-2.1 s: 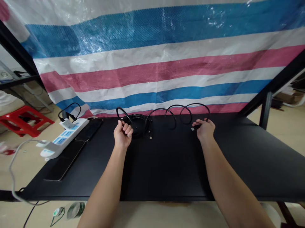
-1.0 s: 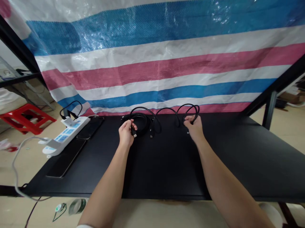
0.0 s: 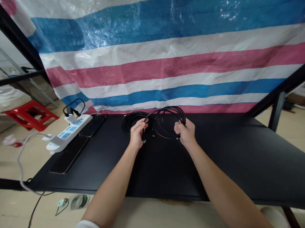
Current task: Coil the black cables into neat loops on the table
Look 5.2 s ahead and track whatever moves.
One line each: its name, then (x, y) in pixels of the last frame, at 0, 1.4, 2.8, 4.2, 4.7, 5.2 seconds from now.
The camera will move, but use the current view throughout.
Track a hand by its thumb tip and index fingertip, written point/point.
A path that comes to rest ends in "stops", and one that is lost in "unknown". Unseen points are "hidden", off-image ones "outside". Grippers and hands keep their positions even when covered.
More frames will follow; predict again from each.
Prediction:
black cable: (168, 119) (154, 122) (138, 120) (172, 120) stops
black cable: (136, 122) (136, 122) (139, 124) (171, 122) stops
left hand: (146, 121)/(145, 125) (144, 121)/(142, 120) (126, 126)/(124, 122) (126, 127)/(126, 125) (114, 136)/(113, 133) (79, 154)/(68, 153)
right hand: (173, 121)/(182, 126) (162, 125)/(163, 130) (134, 136)/(140, 132) (192, 122)/(189, 121) stops

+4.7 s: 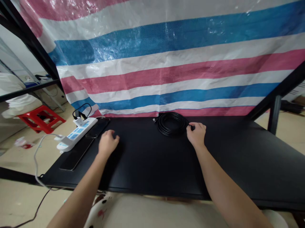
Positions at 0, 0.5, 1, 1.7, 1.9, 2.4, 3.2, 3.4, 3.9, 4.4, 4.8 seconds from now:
black cable: (172, 123) (172, 123) (172, 124) (172, 123) (172, 123) (172, 123) (170, 123) (171, 123) (171, 116) (163, 116) (159, 114)
left hand: (117, 137)/(116, 134) (86, 152)/(77, 150) unknown
right hand: (189, 126)/(186, 125) (188, 126)/(186, 124) (187, 126)/(185, 124) (186, 126)/(186, 125) (185, 126)/(185, 125) (186, 125)/(186, 125) (178, 121)/(179, 122) (182, 123)/(184, 123) (182, 119)/(185, 119) (194, 117)/(191, 119) (186, 124)/(186, 122)

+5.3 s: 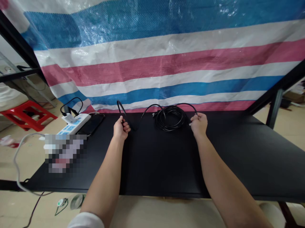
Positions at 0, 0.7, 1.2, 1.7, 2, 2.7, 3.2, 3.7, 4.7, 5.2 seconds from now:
black cable: (156, 109) (146, 106) (146, 107) (146, 108) (146, 109) (148, 109) (150, 109) (151, 112) (153, 112) (156, 110)
left hand: (122, 116)/(122, 121) (116, 122)/(117, 124) (116, 118)/(119, 122) (115, 118)/(118, 122) (116, 118)/(119, 122) (119, 118)/(121, 122) (113, 117)/(116, 121) (113, 119)/(116, 121) (116, 117)/(120, 120) (131, 115)/(131, 122)
right hand: (193, 116)/(192, 115) (191, 116)/(191, 114) (170, 118)/(174, 120) (195, 110)/(185, 113) (192, 114)/(190, 112) (176, 113)/(176, 114) (191, 101)/(190, 106) (191, 117)/(194, 115) (170, 113)/(172, 121) (171, 113)/(176, 118)

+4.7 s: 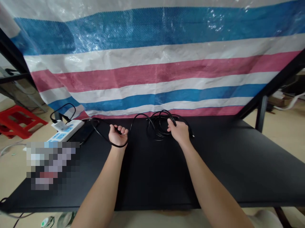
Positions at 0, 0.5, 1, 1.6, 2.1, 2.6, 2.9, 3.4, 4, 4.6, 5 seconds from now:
black cable: (149, 118) (152, 116) (157, 121) (153, 125) (159, 125) (145, 132) (136, 141) (124, 129) (123, 128) (126, 128) (127, 126)
black cable: hidden hidden (170, 127) (170, 127) (170, 127) (170, 127) (170, 127) (170, 127) (170, 127) (170, 127) (163, 123)
left hand: (110, 124)/(115, 127) (127, 122)/(127, 129) (134, 124)/(133, 130) (140, 124)/(139, 131) (146, 127)/(141, 131) (137, 134)/(129, 137) (133, 141)/(125, 143) (116, 125)/(112, 122) (128, 137)/(128, 130) (128, 139)/(131, 138) (126, 137)/(127, 132)

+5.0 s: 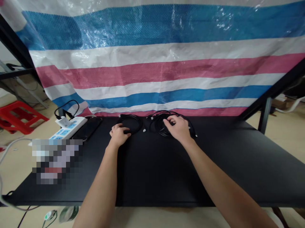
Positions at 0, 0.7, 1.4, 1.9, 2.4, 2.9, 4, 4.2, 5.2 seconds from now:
black cable: (169, 122) (174, 122) (166, 117) (158, 113) (160, 110) (167, 113) (166, 113) (165, 114) (160, 124)
left hand: (129, 134)/(130, 130) (141, 128)/(135, 119) (131, 116)/(131, 128) (117, 118)/(120, 129) (102, 123)/(105, 130) (116, 120)/(119, 127) (130, 120)/(129, 127) (135, 120)/(134, 127) (135, 120)/(138, 131)
right hand: (164, 120)/(165, 121) (187, 121)/(186, 118) (197, 119)/(193, 121) (190, 126)/(189, 124) (220, 116)/(214, 123) (222, 117)/(222, 118) (190, 119)/(196, 124) (171, 129)/(183, 125) (172, 137)/(174, 137)

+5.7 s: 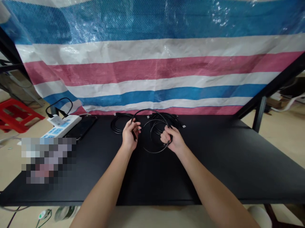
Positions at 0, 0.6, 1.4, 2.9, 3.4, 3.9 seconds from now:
black cable: (155, 130) (157, 141) (159, 130) (127, 120) (124, 123) (125, 122)
left hand: (134, 121)/(135, 122) (140, 121)/(137, 129) (151, 124)/(148, 131) (132, 130)/(132, 128) (135, 131)/(136, 128) (133, 128)/(133, 127)
right hand: (163, 128)/(167, 133) (164, 138)/(167, 135) (166, 124)/(172, 136) (132, 120)/(137, 116) (173, 121)/(173, 120) (176, 125)/(177, 124)

